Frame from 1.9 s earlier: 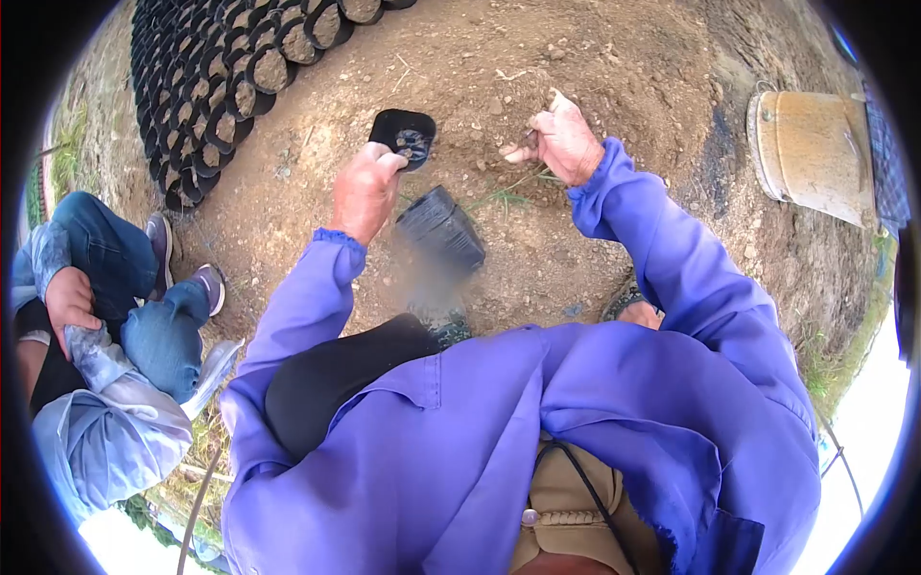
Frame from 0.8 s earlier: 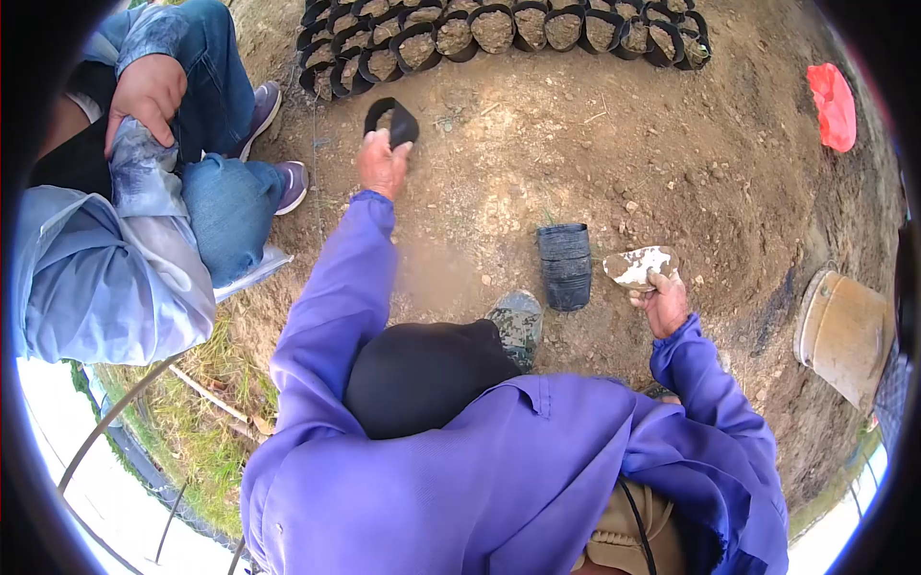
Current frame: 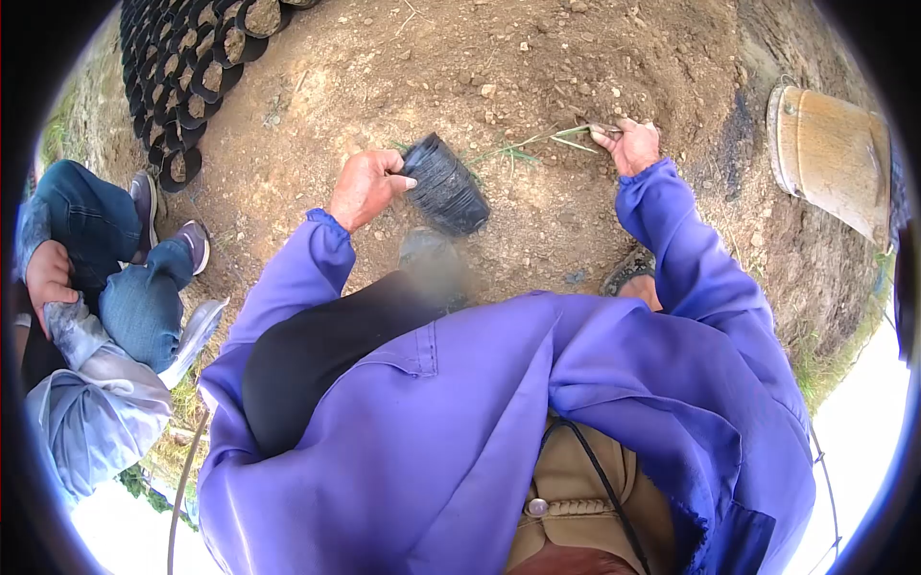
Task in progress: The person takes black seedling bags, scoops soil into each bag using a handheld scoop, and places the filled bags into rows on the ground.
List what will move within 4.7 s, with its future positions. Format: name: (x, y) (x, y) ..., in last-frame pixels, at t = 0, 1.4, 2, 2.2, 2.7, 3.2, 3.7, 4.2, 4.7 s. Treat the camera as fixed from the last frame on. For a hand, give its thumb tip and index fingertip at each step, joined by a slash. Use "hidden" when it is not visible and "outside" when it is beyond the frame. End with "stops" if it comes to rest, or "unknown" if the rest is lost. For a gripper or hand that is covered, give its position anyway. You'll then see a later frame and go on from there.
white handheld scoop: (610, 126) (576, 113) (574, 100) (531, 71) (424, 49) (578, 108) (588, 84) (466, 45) (451, 38)
black seedling bag: (420, 158) (198, 147) (186, 152) stops
black seedling bag: hidden (409, 141) (401, 139) (370, 98) (368, 102) (218, 115) (203, 125) stops
black seedling bag: hidden hidden hidden hidden hidden hidden (416, 164) (342, 85) (346, 92)
left hand: (411, 184)/(403, 182) (218, 150)/(205, 158) (379, 158)/(370, 154) (354, 131)/(353, 124) (356, 128)/(358, 122) (241, 118)/(226, 123) (403, 181)/(398, 178) (346, 117)/(349, 110) (346, 119)/(340, 112)
right hand: (618, 117)/(613, 114) (592, 113)/(581, 108) (577, 100)/(582, 87) (516, 78)/(512, 48) (431, 57)/(432, 31) (597, 108)/(588, 101) (599, 78)/(594, 79) (448, 54)/(447, 31) (473, 44)/(474, 23)

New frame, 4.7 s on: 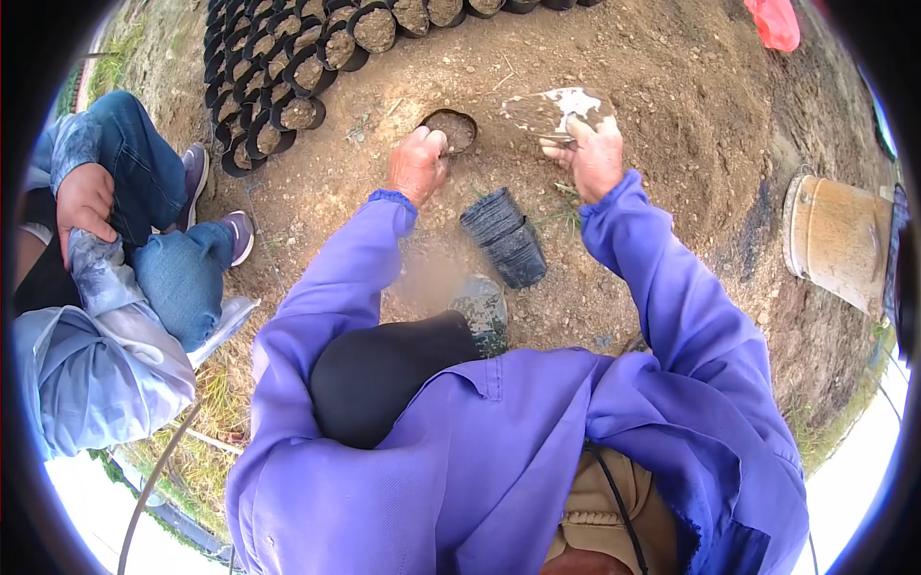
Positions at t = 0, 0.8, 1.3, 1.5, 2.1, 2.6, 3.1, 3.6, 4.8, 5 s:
white handheld scoop: (555, 111) (659, 178) (600, 140) (512, 113) (608, 181) (640, 163) (601, 139) (561, 109) (634, 144) (589, 114)
black seedling bag: (449, 132) (319, 97) stops
black seedling bag: hidden hidden (459, 125) (467, 132) (374, 78) (497, 213) hidden hidden hidden hidden
black seedling bag: hidden hidden hidden hidden hidden (497, 213) (454, 118) (464, 133) (390, 53) (390, 53)
black seedling bag: hidden hidden hidden hidden hidden hidden hidden hidden (461, 129) (482, 102)
left hand: (438, 156)/(436, 149) (470, 218)/(474, 196) (453, 155)/(457, 150) (454, 158)/(458, 156) (392, 103)/(377, 100) (488, 219)/(483, 205) (455, 151)/(456, 145) (460, 158)/(455, 151) (466, 145)/(455, 145) (473, 138)/(479, 130)
right hand: (573, 121)/(576, 102) (674, 175)/(674, 171) (586, 143)/(585, 108) (533, 124)/(528, 88) (621, 186)/(613, 178) (651, 157)/(644, 152) (586, 141)/(587, 120) (567, 113)/(567, 95) (627, 135)/(627, 134) (580, 108)/(585, 95)

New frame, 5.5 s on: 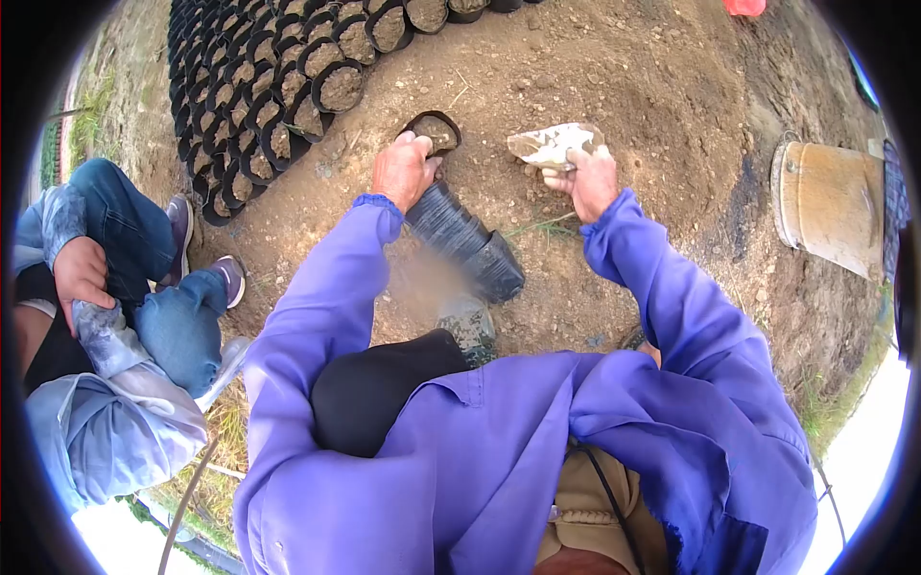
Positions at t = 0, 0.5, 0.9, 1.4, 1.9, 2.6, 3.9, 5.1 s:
white handheld scoop: (555, 144) (613, 130) (610, 152) (488, 118) (593, 154) (645, 142) (598, 119) (515, 114)
black seedling bag: (432, 135) (374, 70) stops
black seedling bag: hidden hidden (423, 193) (447, 138) (465, 116) (399, 51) stops
black seedling bag: hidden hidden hidden hidden hidden (434, 203) (442, 40) (437, 39)
left hand: (434, 159)/(424, 154) (394, 88)/(380, 87) (419, 209)/(405, 208) (439, 168)/(444, 163) (465, 145)/(462, 134) (421, 204)/(420, 185) (461, 72)/(458, 60) (468, 160)/(471, 155)
right hand: (569, 148)/(561, 134) (627, 130)/(614, 124) (611, 147)/(610, 142) (511, 122)/(506, 93) (613, 159)/(612, 143) (645, 136)/(651, 130) (614, 133)/(604, 124) (540, 113)/(538, 88)

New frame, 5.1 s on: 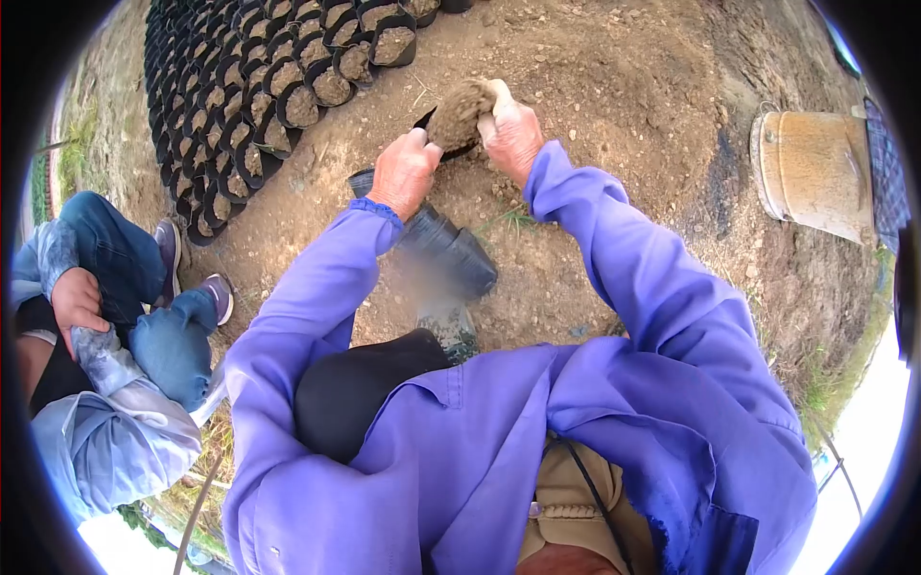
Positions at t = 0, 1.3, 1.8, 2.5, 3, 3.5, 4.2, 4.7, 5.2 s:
white handheld scoop: (466, 111) (585, 129) (476, 98) (481, 47) (609, 130) (626, 122) (588, 126) (491, 102) (590, 145)
black seedling bag: (443, 135) hidden (427, 25) stops
black seedling bag: (366, 184) (388, 196) (448, 136) (448, 127) (470, 11) (462, 13) stops
black seedling bag: hidden hidden hidden hidden hidden (380, 193) (373, 146) (463, 121) (484, 104)
black seedling bag: hidden hidden hidden hidden hidden hidden (366, 207) (349, 185) (349, 185)
left hand: (427, 161)/(430, 156) (383, 184)/(369, 175) (425, 156)/(428, 149) (450, 156)/(440, 146) (485, 39)/(478, 32) (385, 165)/(382, 143) (381, 169)/(371, 159) (444, 148)/(451, 143) (473, 132)/(472, 126)
right hand: (490, 106)/(487, 82) (587, 120)/(582, 115) (498, 105)/(490, 74) (491, 49)/(483, 43) (619, 131)/(615, 116) (643, 125)/(637, 120) (585, 121)/(588, 105) (523, 99)/(519, 73) (605, 151)/(606, 137)

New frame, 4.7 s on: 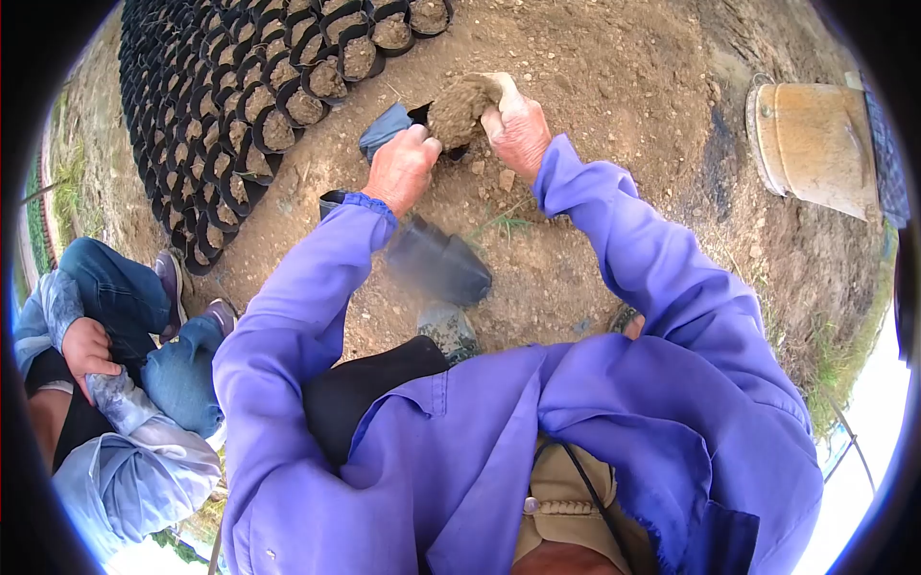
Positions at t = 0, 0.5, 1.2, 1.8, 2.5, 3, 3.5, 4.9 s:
white handheld scoop: (463, 108) (576, 137) (617, 132) outside outside (598, 79) (683, 94) (567, 99)
black seedling bag: (439, 129) (457, 110) outside stops
black seedling bag: (384, 131) (378, 133) (378, 133) (378, 133) (378, 133) (378, 133) (378, 133) (320, 162)
left hand: (422, 159)/(429, 153) (449, 140)/(448, 134) (488, 46)/(479, 7) (493, 92)/(473, 53) (494, 90)/(475, 49) (496, 89)/(472, 51) (500, 89)/(477, 53) (322, 193)/(323, 186)
right hand: (496, 101)/(490, 73) (592, 142)/(592, 128) (631, 131)/(624, 121) (691, 6)/outside outside (604, 81)/(601, 82) (685, 103)/(680, 97) (577, 97)/(565, 91)

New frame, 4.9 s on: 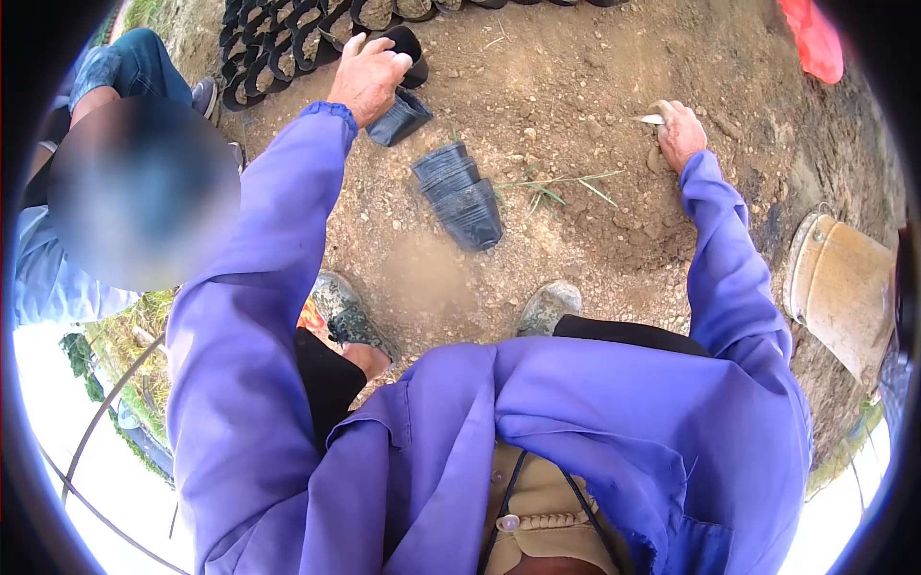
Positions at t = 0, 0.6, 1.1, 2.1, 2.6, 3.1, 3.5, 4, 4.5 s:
white handheld scoop: (652, 118) (609, 70) (588, 182) (630, 245) (619, 195) (575, 168) (476, 117) (563, 185) (620, 221)
stack of black seedling bags: (459, 196) (459, 196) (482, 234) (500, 241) stops
black seedling bag: (401, 55) (399, 112) (469, 211) (495, 194) (517, 144) (460, 111) (451, 128) (457, 125) (442, 129)
black seedling bag: (399, 118) hidden hidden hidden (533, 169) (512, 158) stops
left hand: (389, 77)/(395, 71) (397, 132)/(401, 113) (463, 250)/(494, 224) (485, 209)/(487, 207) (512, 158)/(513, 152) (466, 145)/(467, 136) (445, 162)/(447, 157) (443, 153)/(439, 148) (432, 166)/(440, 148)
right hand: (662, 121)/(654, 110) (617, 78)/(609, 69) (587, 165)/(583, 161) (650, 245)/(657, 233) (630, 187)/(633, 163) (566, 171)/(570, 146) (505, 123)/(492, 90) (578, 197)/(583, 175) (634, 225)/(642, 205)

